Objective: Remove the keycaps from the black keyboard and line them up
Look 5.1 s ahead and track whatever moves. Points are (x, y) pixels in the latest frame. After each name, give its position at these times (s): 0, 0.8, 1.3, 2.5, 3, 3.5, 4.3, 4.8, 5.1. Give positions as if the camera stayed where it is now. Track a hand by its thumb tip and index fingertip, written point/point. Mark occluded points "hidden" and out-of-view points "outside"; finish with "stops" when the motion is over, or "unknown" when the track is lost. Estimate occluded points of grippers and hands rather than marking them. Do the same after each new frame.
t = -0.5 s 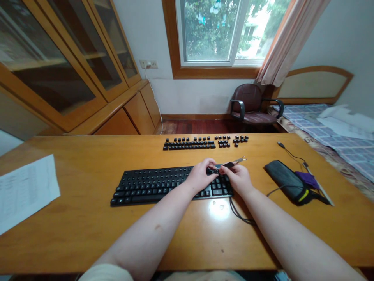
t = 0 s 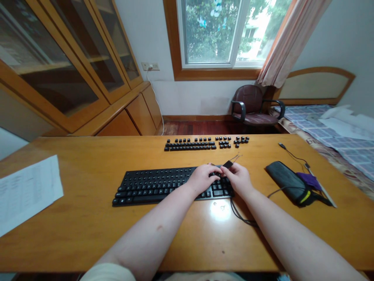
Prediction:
wire keycap puller with black handle: (228, 165) (237, 162) (230, 172) (248, 144) (248, 144) (247, 144) (244, 143) (233, 160) (226, 164)
small black keycap: (214, 169) (218, 168) (220, 175) (243, 146) stops
right hand: (222, 167)/(222, 171) (231, 164)/(229, 164) (221, 178)/(220, 174) (243, 146)/(245, 144) (242, 146)/(244, 144) (240, 147)/(243, 143) (240, 144)/(240, 143) (230, 162)/(230, 160) (224, 168)/(224, 167)

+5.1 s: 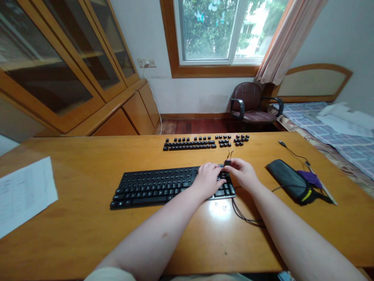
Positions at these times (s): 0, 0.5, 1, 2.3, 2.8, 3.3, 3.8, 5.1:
wire keycap puller with black handle: (227, 163) (226, 171) (226, 169) (233, 165) (231, 165) (236, 163) (233, 164) (233, 169)
left hand: (226, 182)/(223, 172) (225, 180)/(224, 175) (224, 178)/(224, 175) (224, 180)/(224, 171) (226, 182)/(226, 177) (228, 179)/(229, 175) (229, 182)/(229, 179) (226, 180)/(222, 168)
right hand: (225, 168)/(225, 167) (225, 175)/(222, 175) (224, 171)/(223, 174) (227, 169)/(227, 171) (227, 168)/(226, 169) (230, 165)/(230, 169) (227, 168)/(226, 169) (227, 172)/(224, 171)

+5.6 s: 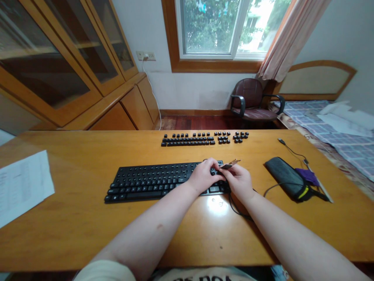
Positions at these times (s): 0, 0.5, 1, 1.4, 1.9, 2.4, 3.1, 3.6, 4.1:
wire keycap puller with black handle: (227, 167) (236, 162) (234, 166) (232, 169) (256, 139) (251, 138) (254, 133) (235, 157) (235, 159)
small black keycap: (214, 170) (218, 168) (216, 165) (222, 170) (249, 140) (245, 140) stops
left hand: (224, 178)/(218, 170) (221, 172)/(223, 165) (219, 169)/(220, 160) (222, 174)/(222, 166) (221, 171)/(219, 160) (222, 170)/(220, 161) (213, 163)/(217, 161) (211, 163)/(217, 162) (217, 168)/(221, 167)
right hand: (221, 170)/(219, 169) (229, 163)/(229, 164) (228, 168)/(224, 164) (224, 173)/(222, 169) (250, 143)/(252, 140) (246, 142)/(246, 140) (252, 136)/(252, 136) (230, 158)/(232, 158) (230, 160)/(232, 162)

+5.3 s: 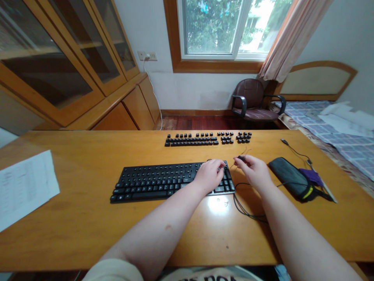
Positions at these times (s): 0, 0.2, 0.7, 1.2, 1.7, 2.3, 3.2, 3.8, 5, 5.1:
wire keycap puller with black handle: (240, 162) (241, 162) (238, 155) (237, 157) (235, 158) (233, 162) (233, 166) (240, 163) (249, 156) (244, 160)
long black keycap: hidden hidden hidden hidden hidden hidden hidden (228, 172) (225, 165) (225, 165)
left hand: (222, 170)/(225, 168) (223, 170)/(226, 168) (223, 169)/(226, 166) (224, 171)/(227, 166) (228, 177)/(227, 166) (230, 178)/(226, 171) (228, 177)/(231, 174) (230, 179)/(232, 169) (226, 171)/(225, 165) (226, 171)/(225, 166)

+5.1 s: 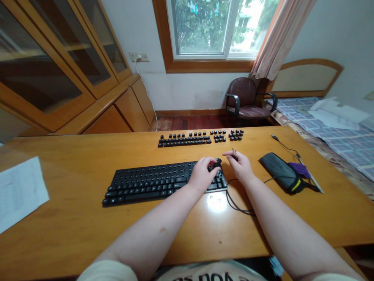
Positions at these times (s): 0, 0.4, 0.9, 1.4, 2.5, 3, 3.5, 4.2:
wire keycap puller with black handle: (235, 157) (230, 160) (227, 162) (256, 139) (251, 139) (252, 138) (251, 139) (225, 164)
long black keycap: (217, 163) (218, 161) (216, 160) (247, 137) (245, 140) (245, 139) (244, 139) (242, 138)
left hand: (218, 168)/(216, 163) (217, 166)/(217, 160) (214, 163)/(213, 156) (212, 161)/(209, 154) (211, 161)/(210, 155) (211, 161)/(210, 155) (211, 161)/(210, 155) (222, 182)/(218, 173)
right hand: (228, 156)/(224, 155) (220, 161)/(217, 159) (217, 166)/(219, 157) (246, 142)/(247, 134) (246, 144)/(246, 138) (246, 143)/(247, 140) (245, 143)/(247, 141) (221, 166)/(220, 165)

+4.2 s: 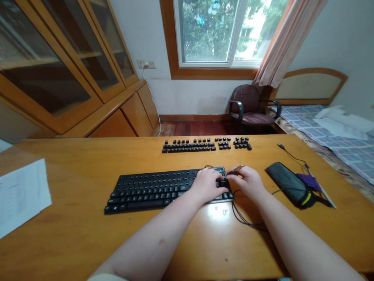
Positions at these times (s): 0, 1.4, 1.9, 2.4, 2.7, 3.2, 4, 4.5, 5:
wire keycap puller with black handle: (232, 173) (227, 179) (236, 170) (236, 174) (235, 175) (238, 171) (234, 167) (231, 168) (236, 164)
small black keycap: hidden hidden hidden (218, 178) (219, 178) (219, 175) (228, 183) (228, 185) (227, 178)
left hand: (228, 192)/(224, 182) (226, 187)/(223, 185) (222, 178)/(224, 171) (227, 183)/(226, 176) (224, 182)/(227, 176) (226, 181)/(225, 174) (231, 190)/(229, 182) (232, 194)/(228, 185) (229, 184)/(229, 179)
right hand: (227, 175)/(226, 174) (223, 182)/(223, 185) (229, 171)/(226, 176) (227, 177)/(225, 177) (228, 178)/(224, 178) (229, 174)/(226, 175) (230, 170)/(229, 177) (229, 171)/(229, 180) (232, 167)/(231, 175)

